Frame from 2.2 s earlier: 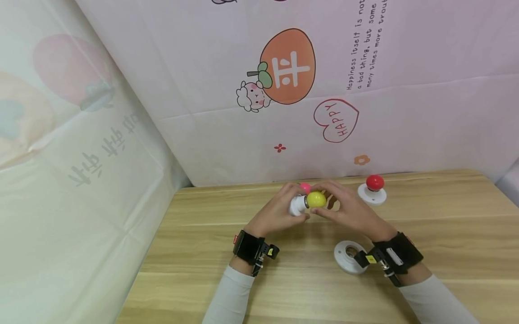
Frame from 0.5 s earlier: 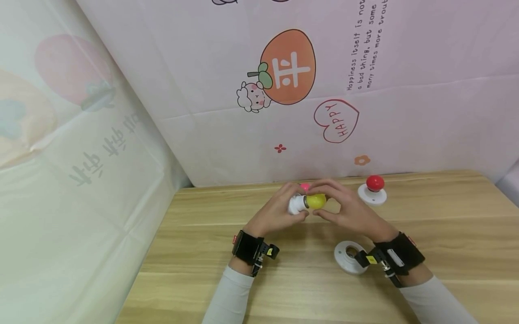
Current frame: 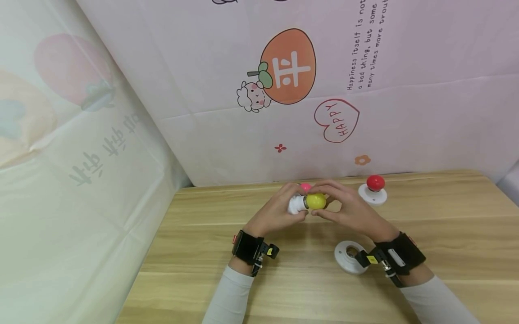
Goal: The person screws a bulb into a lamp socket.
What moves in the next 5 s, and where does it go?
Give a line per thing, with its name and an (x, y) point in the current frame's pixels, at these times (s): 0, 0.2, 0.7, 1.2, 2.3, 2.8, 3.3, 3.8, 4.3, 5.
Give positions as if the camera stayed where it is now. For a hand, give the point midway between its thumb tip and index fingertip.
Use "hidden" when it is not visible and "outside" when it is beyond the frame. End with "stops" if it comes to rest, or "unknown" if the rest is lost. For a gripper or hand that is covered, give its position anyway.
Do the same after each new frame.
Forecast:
yellow light bulb: (316, 202) (316, 201) (317, 201) (318, 201) (317, 199) (318, 197) (318, 197) (321, 195) (326, 193) (331, 189)
white lamp socket: (297, 204) (297, 204) (297, 205) (299, 204) (299, 203) (299, 203) (300, 203) (305, 203) (313, 203) (323, 201)
right hand: (316, 205) (316, 205) (316, 204) (317, 203) (318, 201) (318, 198) (318, 197) (321, 197) (325, 195) (331, 190)

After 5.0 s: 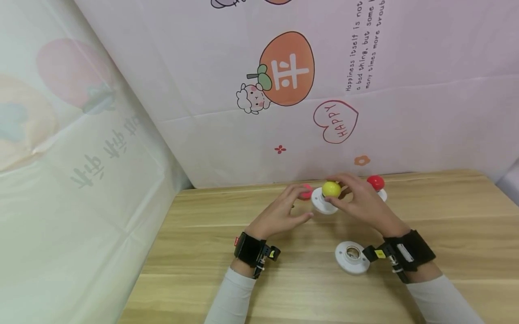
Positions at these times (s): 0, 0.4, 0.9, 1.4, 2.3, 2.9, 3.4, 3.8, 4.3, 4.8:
yellow light bulb: (331, 190) (333, 189) (334, 188) (338, 188) (344, 187) stops
white lamp socket: (323, 202) (324, 203) (324, 203) (330, 202) (334, 200) (337, 200) (337, 200) (344, 197) stops
left hand: (317, 203) (318, 203) (318, 205) (317, 206) (315, 206) (315, 206) (315, 206) (319, 211) (347, 237) (360, 254)
right hand: (330, 191) (333, 189) (335, 188) (340, 187) (345, 186) (348, 185) (348, 185) (351, 182) (336, 186) (319, 190)

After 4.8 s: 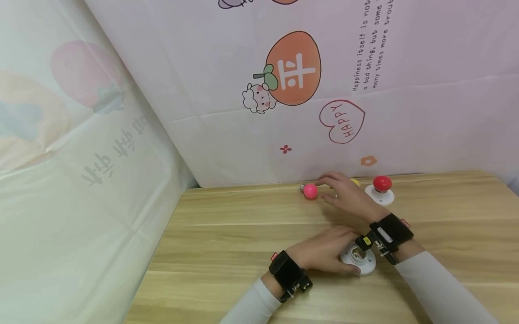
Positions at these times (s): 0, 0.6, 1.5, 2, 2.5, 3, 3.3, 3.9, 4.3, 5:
white lamp socket: (358, 257) (356, 259) (325, 234) (323, 232) (323, 232) (324, 232) (323, 232) (322, 231) (320, 230) (315, 227)
pink light bulb: (310, 191) (310, 191) (310, 191) (309, 190) (310, 192) (314, 193) (315, 193) (318, 193) (323, 194) (330, 195)
left hand: (366, 255) (362, 262) (332, 237) (332, 234) (335, 233) (335, 233) (332, 234) (330, 236) (330, 234) (326, 231)
right hand: (325, 191) (327, 192) (320, 191) (315, 191) (314, 194) (316, 197) (317, 197) (319, 195) (323, 196) (328, 198)

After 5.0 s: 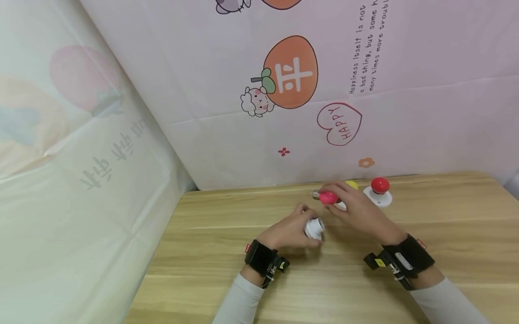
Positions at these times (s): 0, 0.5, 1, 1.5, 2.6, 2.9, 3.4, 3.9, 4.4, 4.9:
white lamp socket: (314, 229) (310, 223) (307, 219) (306, 215) stops
pink light bulb: (328, 197) (331, 197) (331, 202) (328, 206) (325, 207) stops
left hand: (325, 233) (321, 228) (319, 222) (318, 220) (319, 221) (319, 221) (319, 222) (318, 221) stops
right hand: (326, 200) (332, 200) (333, 203) (330, 208) (327, 208) stops

